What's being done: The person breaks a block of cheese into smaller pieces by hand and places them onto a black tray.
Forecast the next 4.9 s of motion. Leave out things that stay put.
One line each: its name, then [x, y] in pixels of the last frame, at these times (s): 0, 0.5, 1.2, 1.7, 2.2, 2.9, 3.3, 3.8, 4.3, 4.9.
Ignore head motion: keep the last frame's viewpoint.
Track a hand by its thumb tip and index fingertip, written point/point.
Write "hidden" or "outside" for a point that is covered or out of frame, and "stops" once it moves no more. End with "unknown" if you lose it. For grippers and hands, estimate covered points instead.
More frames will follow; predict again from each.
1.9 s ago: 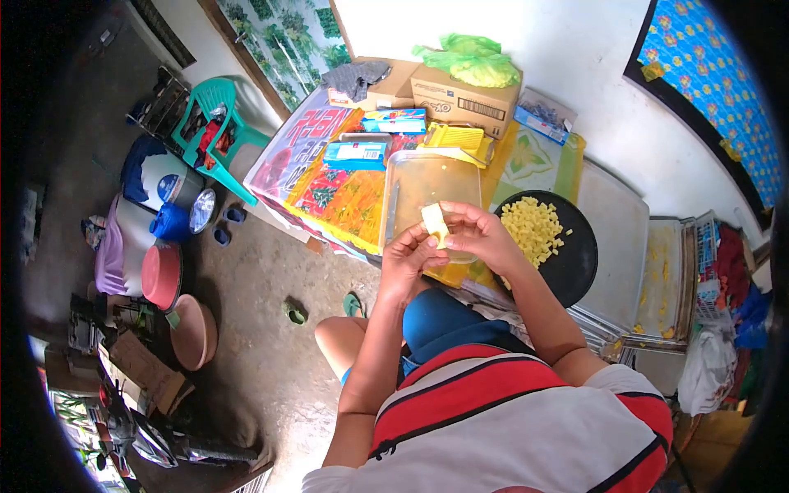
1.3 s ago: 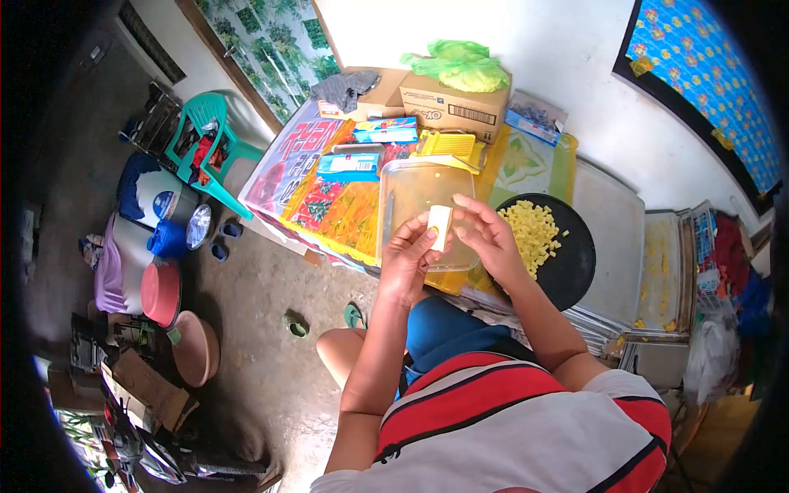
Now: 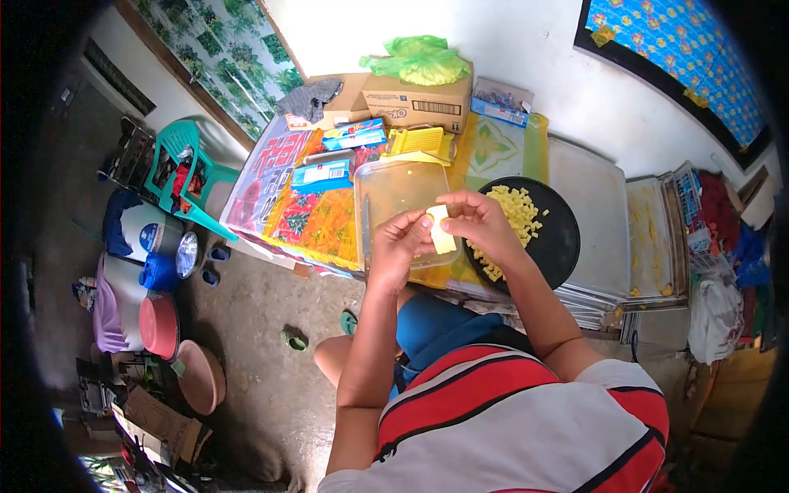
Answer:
pale yellow cheese block: [440, 228] [436, 223] [437, 233] [413, 233] [411, 249] [434, 249] [435, 247] [444, 246] [448, 254] [443, 254]
pale yellow cheese strip: hidden hidden hidden [443, 216] [438, 248] stops
left hand: [427, 219]/[434, 213] [433, 237]/[432, 209] [426, 229]/[430, 218] [406, 227]/[414, 215] [403, 240]/[408, 241] [427, 253]/[429, 244] [417, 247]/[424, 237] [435, 253]/[435, 244] [443, 262]/[445, 250] [437, 258]/[441, 247]
right hand: [445, 224]/[439, 203] [448, 239]/[437, 200] [444, 229]/[434, 206] [448, 212]/[444, 197] [427, 229]/[421, 218] [448, 245]/[438, 237] [476, 223]/[471, 209] [483, 229]/[476, 216] [463, 255]/[454, 242] [466, 246]/[456, 234]

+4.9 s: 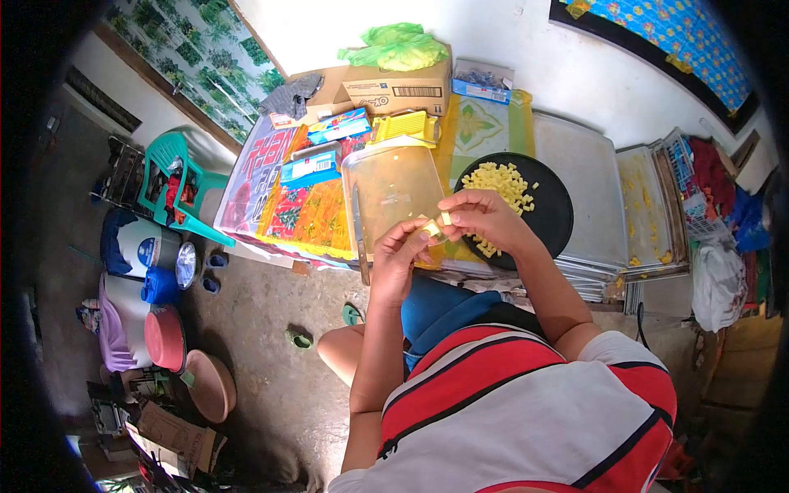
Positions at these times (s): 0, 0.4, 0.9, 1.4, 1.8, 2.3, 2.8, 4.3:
right hand: [452, 219]/[442, 209] [495, 203]/[496, 194] [450, 231]/[439, 217] [453, 228]/[441, 218] [500, 203]/[502, 196] [445, 238]/[436, 224] [456, 223]/[448, 218] [490, 212]/[490, 205]

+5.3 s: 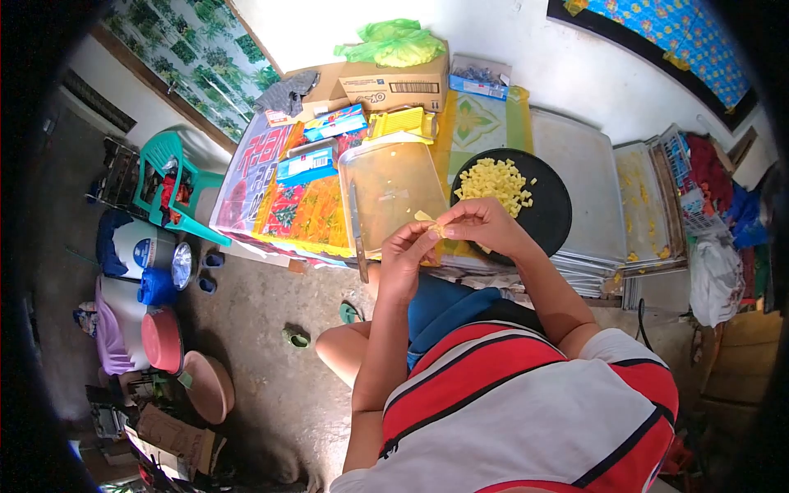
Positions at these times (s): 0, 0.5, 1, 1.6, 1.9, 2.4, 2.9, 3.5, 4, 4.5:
pale yellow cheese block: [436, 229] [433, 229] [435, 226] [435, 227] [443, 229] [478, 223] [496, 210] [500, 212] [495, 206] [493, 207]
left hand: [433, 233]/[435, 226] [429, 231]/[431, 223] [429, 230]/[431, 221] [430, 231]/[429, 223] [443, 236]/[440, 227] [476, 225]/[481, 217] [491, 209]/[504, 208] [506, 215]/[501, 207] [497, 206]/[499, 214] [490, 207]/[493, 214]
right hand: [449, 231]/[441, 224] [469, 214]/[466, 204] [495, 205]/[487, 203] [495, 205]/[489, 202] [484, 215]/[478, 210] [495, 219]/[488, 211] [524, 202]/[515, 198] [529, 203]/[524, 199] [505, 207]/[500, 199] [501, 212]/[498, 199]

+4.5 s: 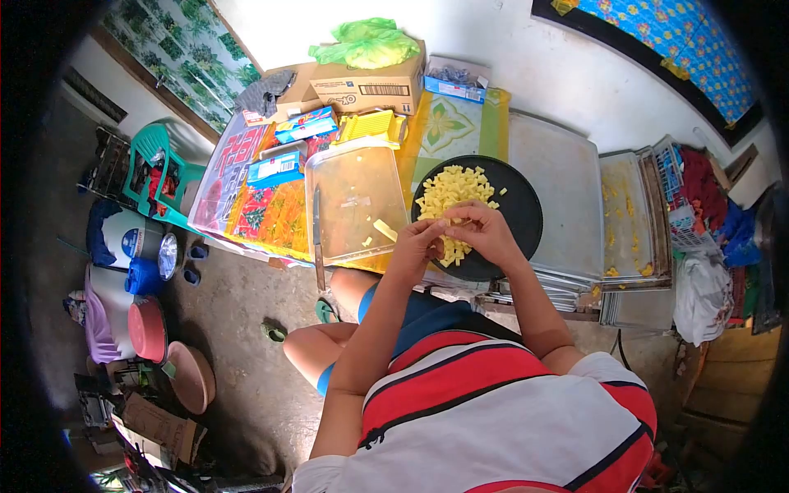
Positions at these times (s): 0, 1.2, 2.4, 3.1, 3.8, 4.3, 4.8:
pale yellow cheese block: [444, 224] [436, 238] [431, 230] hidden hidden hidden [329, 246]
left hand: [441, 224]/[445, 230] [432, 234]/[437, 236] [430, 234]/[433, 229] [383, 237]/[389, 236] [334, 266]/[341, 266] [322, 268]/[330, 267] [323, 255]/[325, 248]
right hand: [450, 231]/[449, 215] [469, 230]/[467, 220] [440, 237]/[436, 224] [465, 234]/[468, 224] [344, 267]/[333, 253] [369, 246]/[363, 242] [338, 240]/[336, 236]

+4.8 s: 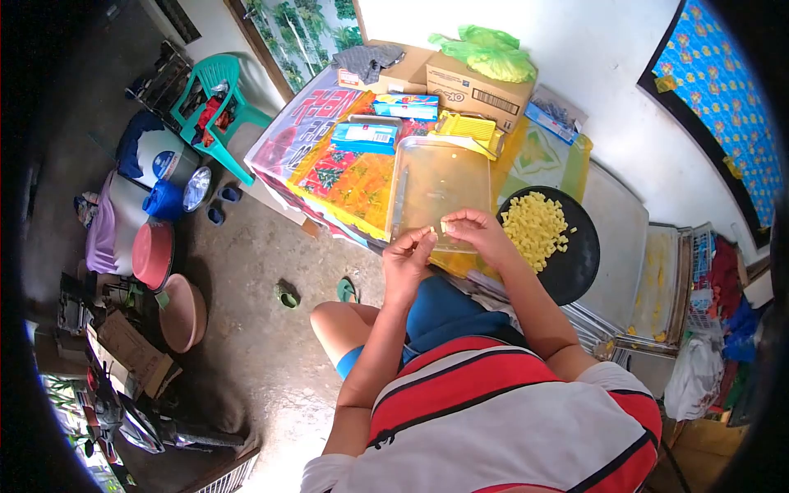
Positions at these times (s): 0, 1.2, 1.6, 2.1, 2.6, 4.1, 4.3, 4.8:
pale yellow cheese block: [438, 229] [441, 244] [440, 245] [444, 250] [448, 252] hidden hidden hidden
left hand: [432, 237]/[433, 230] [433, 242]/[440, 247] [432, 240]/[443, 248] [435, 247]/[447, 251] [438, 250]/[453, 249] [468, 246]/[475, 242] [461, 243]/[466, 239] [437, 246]/[440, 241]
right hand: [449, 227]/[443, 222] [443, 258]/[436, 231] [444, 261]/[436, 236] [449, 264]/[440, 240] [449, 265]/[441, 241] [555, 227]/[555, 216] [522, 226]/[521, 212] [457, 233]/[456, 215]

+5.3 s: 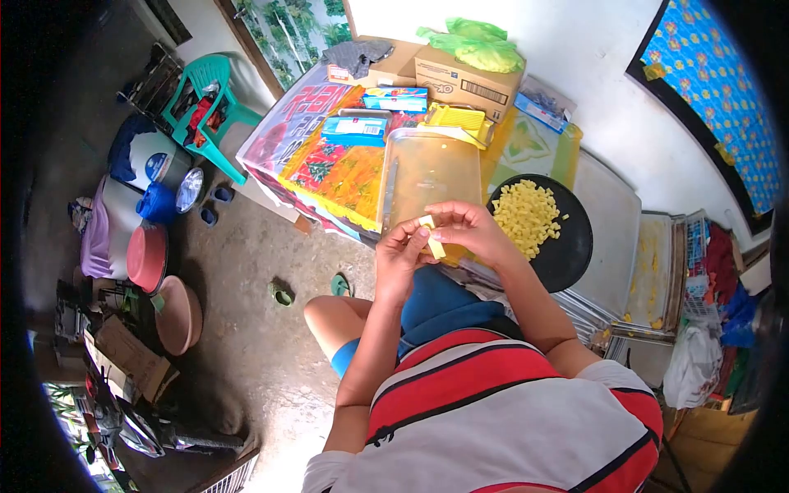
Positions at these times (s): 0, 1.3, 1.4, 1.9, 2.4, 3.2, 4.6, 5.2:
pale yellow cheese strip: [432, 237] [425, 226] [425, 226] [417, 231] [437, 247] [438, 252] [465, 194] [463, 196]
thin yellow cheese slice: hidden hidden hidden [437, 204] [447, 212] [448, 211] [470, 214] hidden
left hand: [423, 229]/[429, 221] [426, 234]/[428, 221] [424, 235]/[427, 221] [413, 236]/[420, 220] [437, 245]/[439, 234] [434, 248]/[441, 244] [445, 206]/[448, 199] [445, 212]/[444, 203]
right hand: [436, 235]/[427, 212] [436, 237]/[423, 206] [437, 238]/[424, 206] [442, 222]/[438, 191] [446, 222]/[447, 201] [449, 224]/[449, 211] [484, 186]/[478, 169] [475, 205]/[476, 177]

